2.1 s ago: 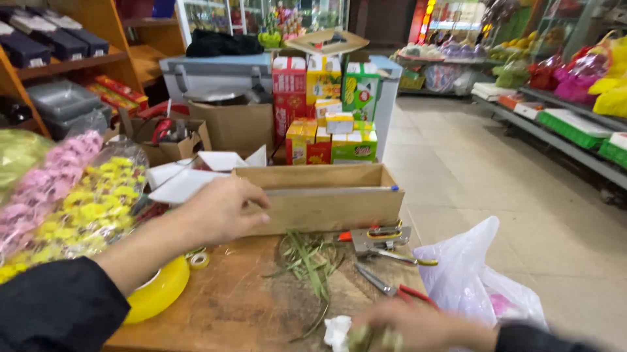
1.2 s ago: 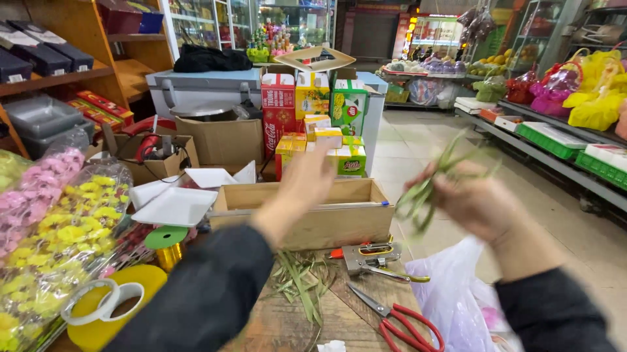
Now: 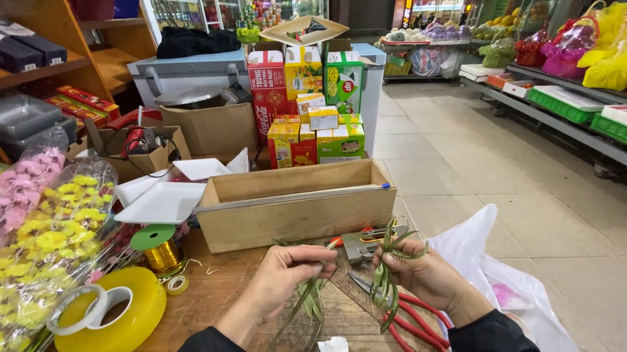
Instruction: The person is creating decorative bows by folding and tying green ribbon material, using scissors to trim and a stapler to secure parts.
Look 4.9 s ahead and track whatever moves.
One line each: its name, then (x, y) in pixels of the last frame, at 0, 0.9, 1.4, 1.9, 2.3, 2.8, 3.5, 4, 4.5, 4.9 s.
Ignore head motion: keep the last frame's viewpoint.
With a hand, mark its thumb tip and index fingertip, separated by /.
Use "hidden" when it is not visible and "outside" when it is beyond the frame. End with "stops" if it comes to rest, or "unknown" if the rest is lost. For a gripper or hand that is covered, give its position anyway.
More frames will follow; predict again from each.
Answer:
green ribbon bow: (386, 260) (374, 267) (374, 262) (372, 263) (371, 262) (378, 253) (414, 233) (416, 231) (417, 246) (384, 261)
left hand: (321, 269)/(333, 255) (360, 276)/(365, 232) (358, 277)/(363, 232) (360, 278)/(365, 234) (356, 277)/(364, 234) (350, 273)/(359, 230) (336, 265)/(340, 294) (339, 272)/(345, 299) (332, 256)/(334, 257) (341, 260)/(340, 254)
right hand: (382, 259)/(376, 256) (367, 266)/(364, 261) (367, 264)/(361, 257) (365, 267)/(359, 257) (360, 264)/(359, 256) (373, 253)/(372, 247) (408, 232)/(408, 224) (409, 232)/(408, 223) (422, 250)/(408, 238) (373, 262)/(374, 257)

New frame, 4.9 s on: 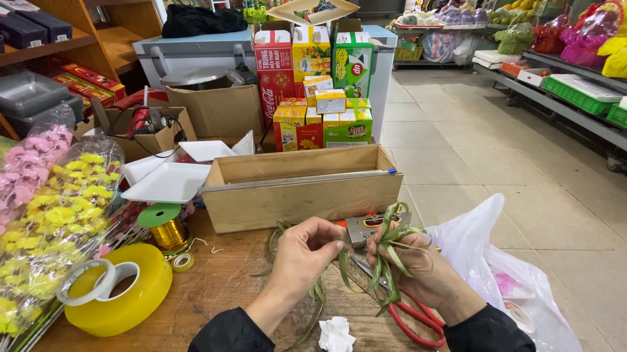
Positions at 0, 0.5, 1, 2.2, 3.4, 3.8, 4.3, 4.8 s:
green ribbon bow: (388, 246) (388, 245) (436, 217) (430, 218) (370, 257) (370, 254) (365, 258) (373, 257)
left hand: (343, 244)/(343, 238) (331, 262)/(349, 237) (344, 266)/(345, 261) (327, 242)/(334, 233) (332, 276)/(316, 238) (313, 277)/(310, 268) (305, 285)/(323, 287) (315, 243)/(323, 241)
right hand: (377, 246)/(377, 242) (379, 240)/(377, 237) (430, 213)/(431, 207) (423, 213)/(425, 209) (360, 257)/(360, 246) (364, 262)/(363, 248) (356, 260)/(363, 250) (364, 255)/(364, 246)

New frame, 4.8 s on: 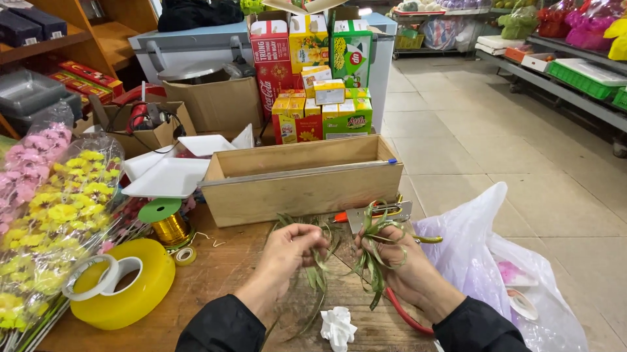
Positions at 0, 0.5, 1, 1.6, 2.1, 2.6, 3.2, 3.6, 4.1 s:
green ribbon bow: (372, 246) (373, 240) (365, 243) (365, 238) (363, 239) (362, 240) (376, 252) (407, 234) (391, 235)
left hand: (314, 233)/(322, 232) (321, 231)/(317, 224) (344, 251)/(349, 226) (350, 253)/(354, 221) (350, 253)/(353, 220) (350, 251)/(353, 220) (336, 239)/(341, 223) (333, 272)/(344, 254) (350, 235)/(351, 234)
right hand: (363, 244)/(363, 236) (365, 240)/(363, 233) (358, 245)/(352, 236) (357, 240)/(352, 234) (356, 242)/(354, 228) (354, 242)/(352, 227) (380, 236)/(371, 238) (403, 230)/(396, 221) (392, 231)/(381, 222)

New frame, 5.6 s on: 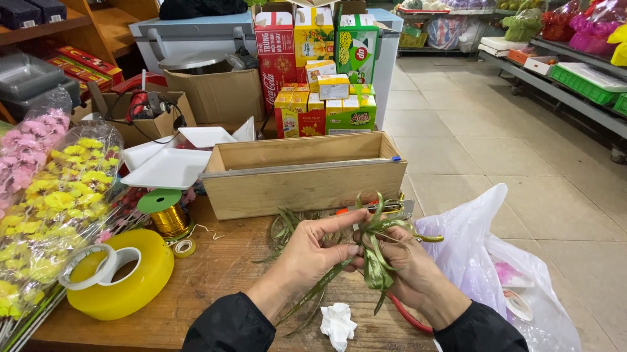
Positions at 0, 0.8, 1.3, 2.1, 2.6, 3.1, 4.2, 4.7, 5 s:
green ribbon bow: (372, 240) (558, 210) (460, 175) (407, 212) (432, 203) (420, 228) (383, 231) (381, 233) (379, 235)
left hand: (358, 251)/(365, 213) (297, 216)/(300, 219) (321, 193)/(320, 182) (363, 231)/(375, 278) (365, 240)/(372, 259) (345, 225)/(336, 219) (362, 251)/(367, 215) stops
right hand: (364, 241)/(359, 222) (557, 200)/(565, 200) (453, 173)/(457, 167) (405, 211)/(401, 202) (424, 201)/(430, 194) (412, 232)/(407, 222) (373, 236)/(368, 230) stops

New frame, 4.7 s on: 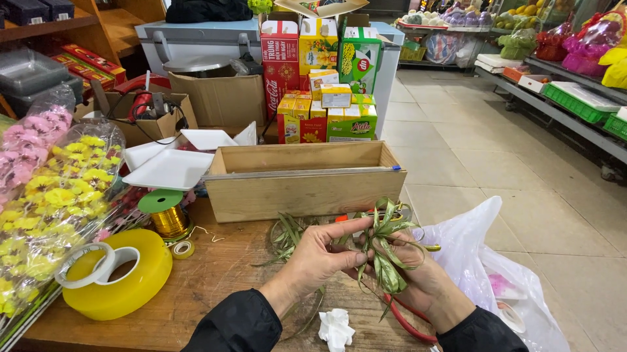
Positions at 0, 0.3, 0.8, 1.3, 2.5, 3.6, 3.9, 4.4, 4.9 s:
green ribbon bow: (382, 240) (380, 242) (380, 253) (412, 239) (381, 245) (380, 242) (380, 243) (379, 245) (376, 247)
left hand: (365, 260)/(370, 221) (365, 260)/(371, 222) (348, 242)/(354, 212) (331, 251)/(336, 237) (363, 256)/(369, 220) (365, 259)/(370, 220) (364, 260)/(371, 222) (357, 256)/(368, 219) (350, 255)/(367, 218)
right hand: (372, 242)/(369, 241) (371, 244)/(369, 238) (371, 252)/(364, 238) (405, 241)/(396, 228) (370, 246)/(365, 234) (369, 243)/(363, 237) (368, 243)/(363, 238) (368, 243)/(365, 237) (373, 250)/(363, 234)

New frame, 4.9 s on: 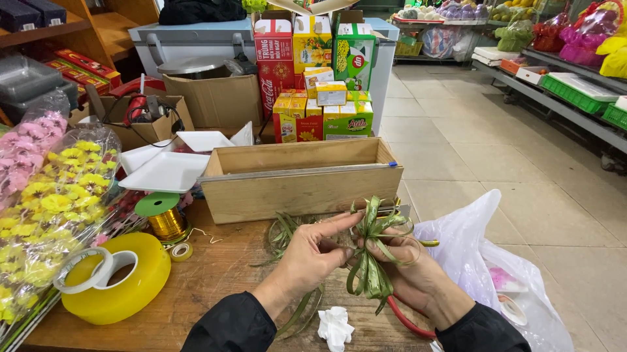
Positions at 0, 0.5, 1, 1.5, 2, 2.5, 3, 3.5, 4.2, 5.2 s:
green ribbon bow: (372, 244) (374, 244) (451, 208) (438, 219) (390, 240) (387, 236) (416, 215) (413, 230) (381, 241) (380, 239)
left hand: (347, 253)/(363, 216) (348, 255)/(359, 207) (333, 271)/(341, 268) (321, 236)/(334, 239) (344, 240)/(344, 235) (343, 249)/(348, 238) (374, 301)/(386, 274) (322, 220)/(329, 222) (350, 245)/(350, 235) (361, 254)/(365, 221)
right hand: (369, 247)/(360, 232) (371, 243)/(363, 235) (443, 210)/(444, 199) (429, 221)/(428, 209) (382, 241)/(375, 229) (375, 239)/(369, 233) (406, 214)/(407, 209) (406, 230)/(397, 220) (368, 243)/(365, 239) (370, 245)/(360, 238)

